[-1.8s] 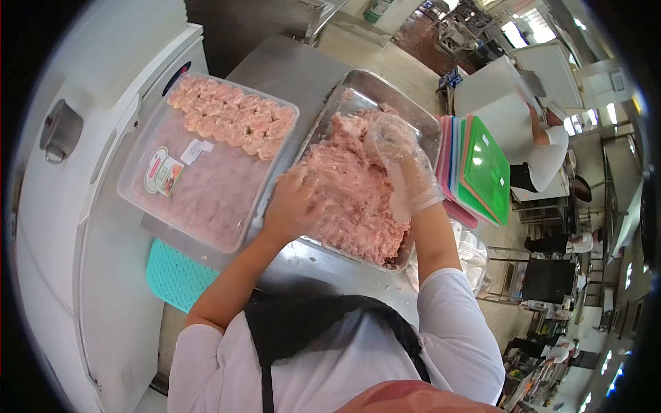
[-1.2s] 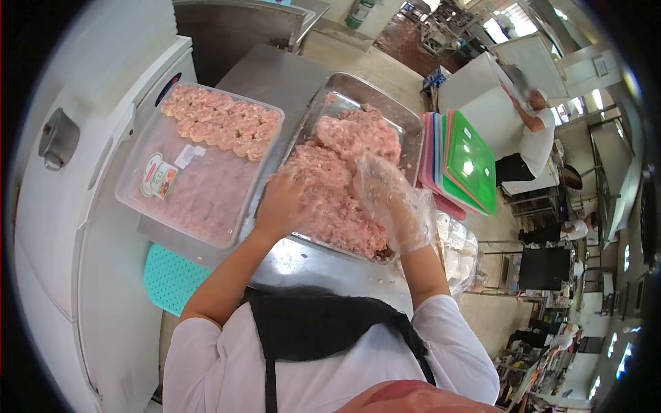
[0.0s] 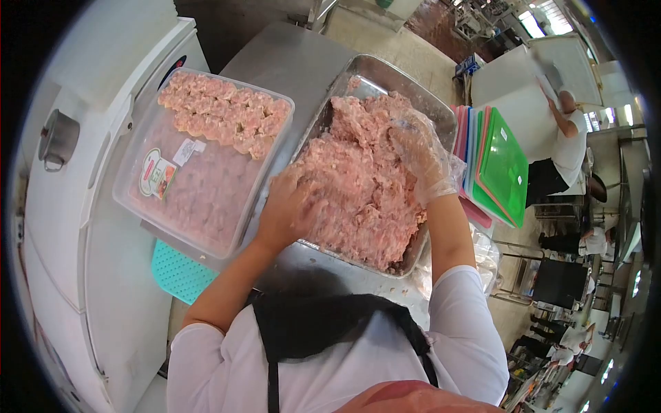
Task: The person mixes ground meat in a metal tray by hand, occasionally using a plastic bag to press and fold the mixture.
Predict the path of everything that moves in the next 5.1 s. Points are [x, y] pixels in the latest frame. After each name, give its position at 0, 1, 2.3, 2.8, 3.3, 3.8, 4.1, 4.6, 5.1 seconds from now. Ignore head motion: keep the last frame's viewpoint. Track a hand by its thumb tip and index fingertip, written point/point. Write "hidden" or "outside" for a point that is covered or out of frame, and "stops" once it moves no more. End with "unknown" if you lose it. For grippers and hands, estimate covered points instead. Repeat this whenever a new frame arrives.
pink ground meat mixture: [359, 178] [360, 178] [361, 186] [362, 191] [362, 183] stops
clear plastic bag: [426, 155] [429, 172] [432, 253] [390, 269] [421, 245] [443, 198] [439, 191] [405, 215] [428, 171]
left hand: [321, 204]/[319, 184] [333, 221]/[314, 169] [331, 209]/[316, 168] [326, 206]/[316, 170] [323, 205]/[318, 168] [330, 214]/[319, 170] [335, 219]/[318, 170] [331, 214]/[317, 168] [326, 210]/[318, 170]
right hand: [398, 141]/[400, 120] [396, 138]/[397, 125] [415, 214]/[419, 203] [371, 231]/[384, 220] [415, 212]/[415, 203] [429, 162]/[424, 154] [416, 151]/[407, 145] [379, 196]/[384, 191] [393, 153]/[403, 131]

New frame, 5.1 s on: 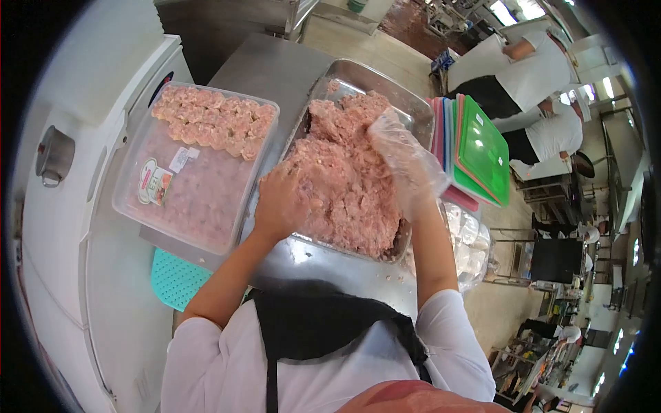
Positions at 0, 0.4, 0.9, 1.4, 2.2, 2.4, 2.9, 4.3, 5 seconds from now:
clear plastic bag: [407, 157] [397, 141] [407, 148] [409, 173] [390, 220] [421, 217] [397, 183] [400, 153] [380, 114]
right hand: [372, 143]/[380, 123] [364, 131]/[369, 113] [373, 132]/[374, 125] [385, 152]/[384, 143] [373, 198]/[373, 184] [417, 191]/[410, 175] [367, 174]/[361, 163] [407, 121]/[403, 105] [360, 103]/[357, 94]

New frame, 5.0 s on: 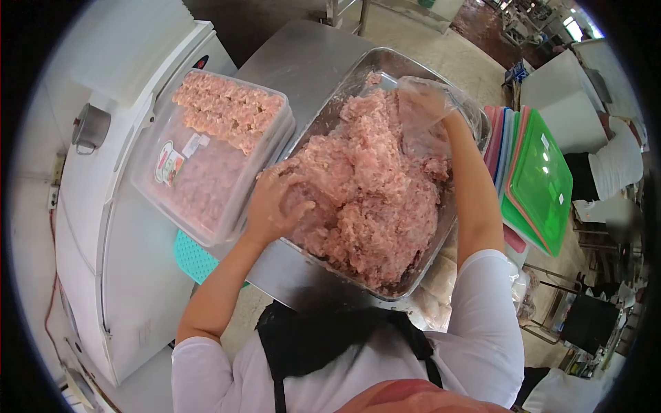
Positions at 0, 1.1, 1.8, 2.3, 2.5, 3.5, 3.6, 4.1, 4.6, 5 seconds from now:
pink ground meat mixture: [367, 188] [352, 196] [337, 187] [339, 188] [339, 188] [364, 212] [370, 210] [371, 198] [372, 206] [360, 202]
clear plastic bag: [426, 116] [429, 233] [413, 252] [405, 260] [407, 254] [462, 256] [469, 237] [491, 224] [467, 210] [444, 224]
left hand: [312, 204]/[304, 177] [310, 206]/[302, 179] [369, 279]/[385, 226] [379, 291]/[411, 282] [370, 350]/[395, 352] [318, 218]/[316, 177] [320, 219]/[318, 177] [317, 210]/[311, 172] [321, 211]/[307, 171] [320, 217]/[307, 173]
right hand: [401, 100]/[401, 89] [387, 221]/[394, 200] [398, 235]/[401, 210] [410, 222]/[409, 211] [420, 199]/[420, 185] [498, 195]/[503, 190] [498, 179]/[501, 172] [525, 156]/[517, 140] [433, 172]/[427, 152] [401, 175]/[397, 156]

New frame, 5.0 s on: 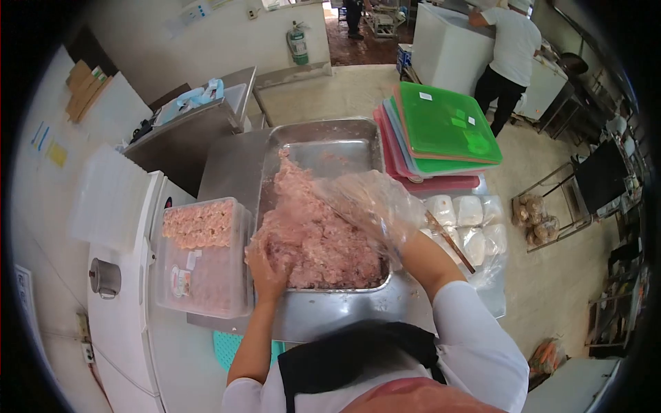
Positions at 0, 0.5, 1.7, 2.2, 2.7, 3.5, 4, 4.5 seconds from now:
pink ground meat mixture: [315, 235] [308, 236] [303, 239] stops
clear plastic bag: [374, 209] [358, 221] [327, 203] [335, 216] [333, 233] [343, 226] [344, 221] [346, 236]
left hand: [290, 257]/[268, 235] [292, 257]/[268, 233] [285, 257]/[263, 234] [281, 257]/[265, 236] [279, 255]/[266, 235] [282, 259]/[272, 238] [272, 260]/[267, 241] [275, 260]/[259, 239]
right hand: [321, 199]/[313, 190] [314, 213]/[306, 202] [279, 195]/[276, 181] [287, 208]/[283, 195] [301, 221]/[294, 210] [305, 220]/[301, 205] [302, 214]/[302, 200] [302, 207]/[306, 197]

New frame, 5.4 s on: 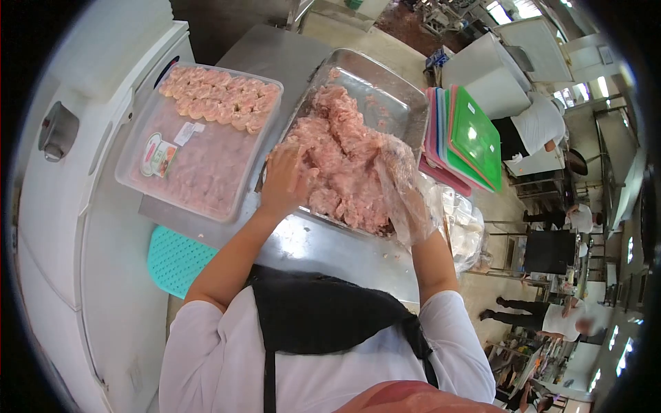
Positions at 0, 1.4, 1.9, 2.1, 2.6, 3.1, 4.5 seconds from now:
clear plastic bag: [408, 191] [433, 179] [420, 185] [410, 148] [387, 137] [391, 178] [396, 181]
right hand: [378, 149]/[371, 151] [426, 146]/[421, 147] [389, 161]/[391, 144] [410, 125]/[386, 109] [359, 134]/[355, 111] [354, 172]/[364, 150] [367, 171]/[366, 148]

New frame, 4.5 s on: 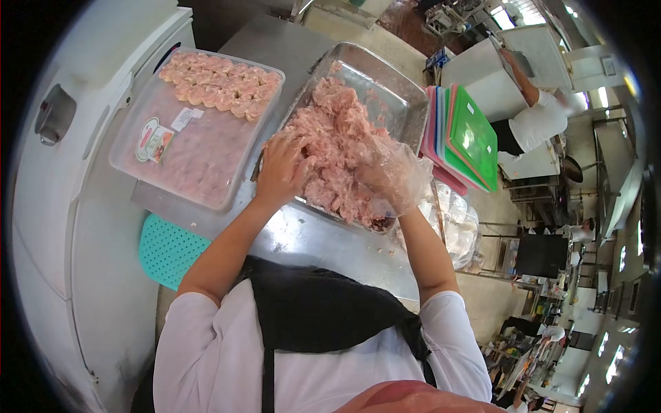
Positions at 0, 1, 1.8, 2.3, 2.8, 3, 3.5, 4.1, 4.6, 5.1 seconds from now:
pink ground meat mixture: [336, 155] [336, 155] [337, 155] [336, 154] [333, 159] [334, 158] [338, 157] [343, 161] [323, 159] [323, 159]
clear plastic bag: [395, 176] [401, 157] [430, 183] [396, 185] [370, 146] [371, 137] [438, 132] [426, 133] [436, 132] [404, 182]
left hand: [311, 159]/[311, 137] [309, 159]/[310, 141] [309, 161]/[311, 142] [307, 156]/[305, 131] [311, 160]/[308, 135] [311, 160]/[311, 140] [310, 160]/[310, 142] [318, 155]/[315, 135] [420, 162]/[415, 137] [410, 205]/[416, 196]
right hand: [366, 164]/[365, 141] [364, 158]/[371, 128] [403, 180]/[397, 156] [370, 175]/[373, 145] [339, 136]/[350, 109] [339, 136]/[344, 128] [433, 98]/[431, 91] [413, 109]/[421, 101] [438, 111]/[420, 102] [423, 175]/[408, 157]

